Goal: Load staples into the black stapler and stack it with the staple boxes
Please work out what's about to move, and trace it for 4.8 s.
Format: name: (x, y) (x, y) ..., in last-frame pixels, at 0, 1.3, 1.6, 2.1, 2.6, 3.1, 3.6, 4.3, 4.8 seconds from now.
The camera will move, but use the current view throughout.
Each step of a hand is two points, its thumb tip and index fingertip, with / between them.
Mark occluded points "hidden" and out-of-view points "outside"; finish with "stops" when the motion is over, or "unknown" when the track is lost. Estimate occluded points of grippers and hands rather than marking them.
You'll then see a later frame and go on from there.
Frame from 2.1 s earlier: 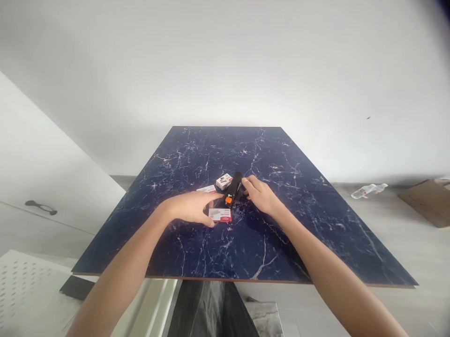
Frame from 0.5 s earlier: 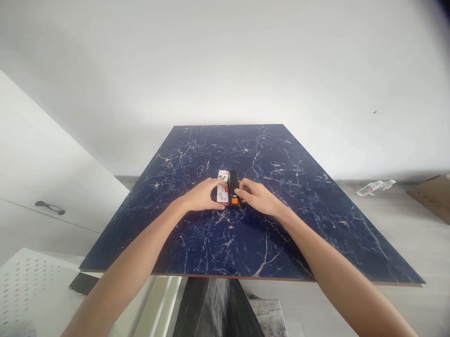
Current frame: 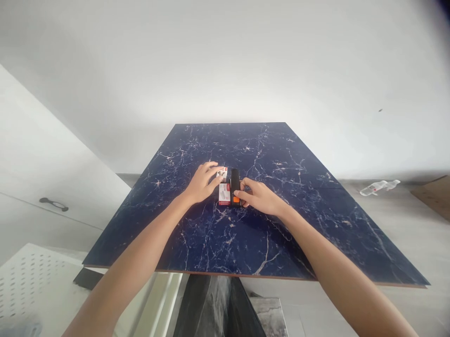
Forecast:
black stapler with orange button: (236, 187) (329, 170) (331, 169) (330, 174) stops
red and white staple box: (224, 194) (318, 177) (315, 181) stops
white box with black print: (222, 173) (312, 165) (306, 167) stops
left hand: (222, 179)/(225, 173) (322, 196)/(312, 159) (274, 190)/(274, 170) (232, 192)/(236, 192) (232, 194)/(240, 193) (233, 193)/(237, 195) stops
right hand: (236, 192)/(243, 194) (333, 172)/(336, 172) (329, 166)/(336, 159) (237, 192)/(224, 183) (232, 201)/(225, 182) (231, 201)/(223, 181) (231, 200)/(225, 180) (232, 199)/(226, 187) (233, 198)/(229, 191)

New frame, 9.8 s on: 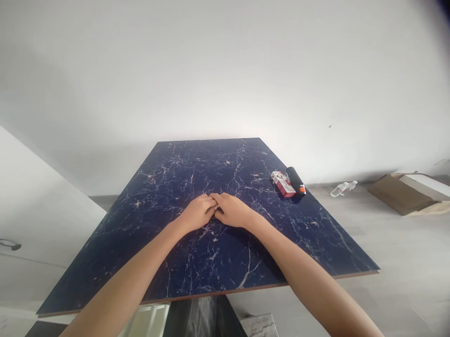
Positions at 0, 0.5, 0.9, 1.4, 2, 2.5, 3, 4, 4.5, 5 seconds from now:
black stapler with orange button: (296, 182) (296, 182) (296, 182) (296, 182) (292, 173) (270, 175) (171, 184) (159, 185) (169, 183) (163, 182)
red and white staple box: (286, 188) (286, 188) (286, 188) (286, 188) (282, 188) (260, 186) (165, 199) hidden hidden hidden
white box with black print: (278, 177) (278, 177) (278, 177) (278, 177) (277, 177) (254, 176) (165, 184) (149, 182) hidden hidden
left hand: (215, 206)/(219, 210) (215, 206)/(218, 210) (215, 206)/(222, 208) (214, 206)/(223, 206) (207, 197)/(210, 196) (191, 185)/(195, 184) (158, 179)/(163, 180) (164, 194)/(159, 183) (160, 191)/(169, 180) (158, 187)/(168, 181)
right hand: (219, 210)/(212, 204) (218, 210)/(211, 201) (219, 209)/(211, 200) (218, 209)/(210, 200) (287, 171)/(293, 165) (265, 179)/(271, 180) (170, 189)/(178, 184) (166, 178)/(165, 173) (176, 170)/(175, 168) (172, 173)/(172, 173)

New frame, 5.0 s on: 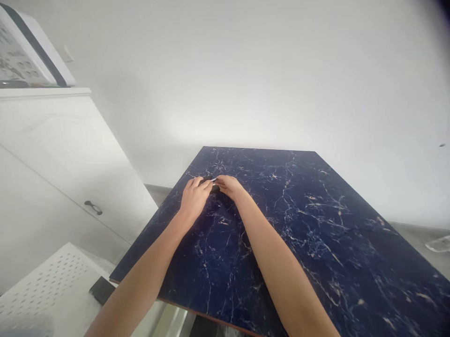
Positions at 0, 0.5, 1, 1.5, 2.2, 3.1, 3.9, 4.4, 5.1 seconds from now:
black stapler with orange button: (212, 186) (210, 185) (215, 186) (210, 182) (207, 184) (206, 188) (205, 183) (204, 186) (200, 185)
red and white staple box: hidden hidden hidden hidden hidden (213, 198) (220, 197) (212, 202) (203, 200)
red and white staple box: hidden hidden hidden hidden hidden (194, 195) (184, 199) stops
silver strip of staples: (214, 181) (213, 179) (217, 187) (218, 185) hidden hidden hidden (217, 190) (217, 190)
left hand: (206, 190)/(215, 185) (203, 190)/(213, 183) (209, 191)/(215, 180) (212, 188)/(208, 177) (207, 188)/(205, 178) (197, 205)/(197, 195) (221, 201)/(219, 194) (204, 196)/(203, 181) (196, 199)/(190, 194)
right hand: (218, 177)/(218, 177) (215, 182)/(216, 176) (227, 175)/(223, 172) (224, 178)/(221, 175) (219, 190)/(215, 183) (205, 193)/(207, 194) (220, 169)/(215, 177) (220, 183)/(220, 182) (211, 200)/(213, 180)

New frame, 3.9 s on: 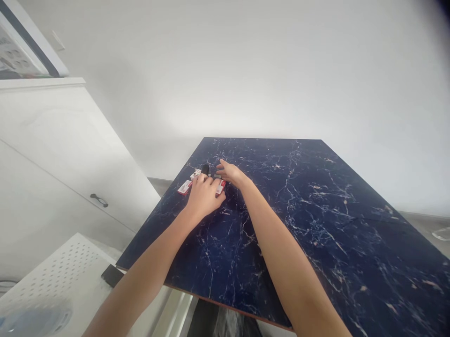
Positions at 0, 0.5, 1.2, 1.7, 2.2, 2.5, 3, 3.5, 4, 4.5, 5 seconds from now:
black stapler with orange button: (205, 173) (204, 177) (201, 176) (199, 177) (202, 178) (202, 178) (202, 178) (202, 178) (202, 178) (201, 175) (223, 184)
red and white staple box: (221, 187) (213, 193) (204, 191) (205, 191) (205, 191) (205, 191) (205, 191) (205, 191) (205, 191) (205, 191) (221, 201)
white box with black print: (196, 174) (196, 174) (196, 174) (196, 174) (196, 174) (196, 174) (196, 174) (196, 174) (196, 174) (210, 179) (229, 185)
silver strip of staples: hidden (218, 181) (218, 181) (218, 181) (218, 181) (218, 181) (218, 181) (218, 181) (218, 181) (218, 181) (232, 192)
left hand: (222, 192)/(220, 184) (205, 187)/(203, 172) (197, 190)/(191, 185) (199, 187)/(190, 176) (205, 176)/(200, 164) (265, 208)/(262, 193) (263, 217)/(262, 200) unknown
right hand: (221, 160)/(216, 168) (221, 173)/(221, 173) (212, 191)/(214, 171) (215, 185)/(215, 175) (252, 198)/(244, 194) (268, 209)/(260, 192) (262, 211)/(261, 208) (262, 211)/(259, 208) (262, 211)/(259, 202) stops

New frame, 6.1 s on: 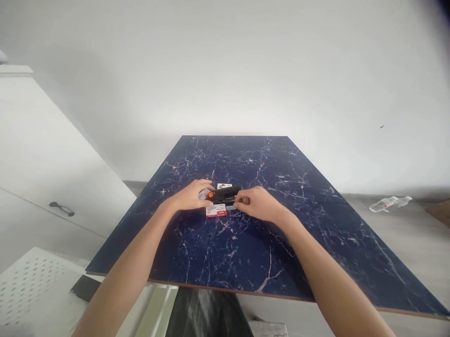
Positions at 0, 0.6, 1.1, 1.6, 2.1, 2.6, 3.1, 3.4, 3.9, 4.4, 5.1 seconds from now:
red and white staple box: (204, 194) (204, 193) (203, 194) (194, 210) stops
silver strip of staples: (231, 208) (230, 209) (230, 209) (253, 181) (253, 179) (249, 186) (242, 197) (244, 197) (244, 198) (244, 191) (241, 195)
right hand: (237, 203)/(238, 204) (236, 205)/(231, 205) (234, 211)/(232, 208) (256, 178)/(258, 186) (253, 183)/(255, 182) (250, 191)/(252, 191) (247, 200)/(247, 200) (249, 200)/(247, 196) (251, 199)/(249, 198) (245, 190)/(251, 193) (248, 196)/(243, 197)

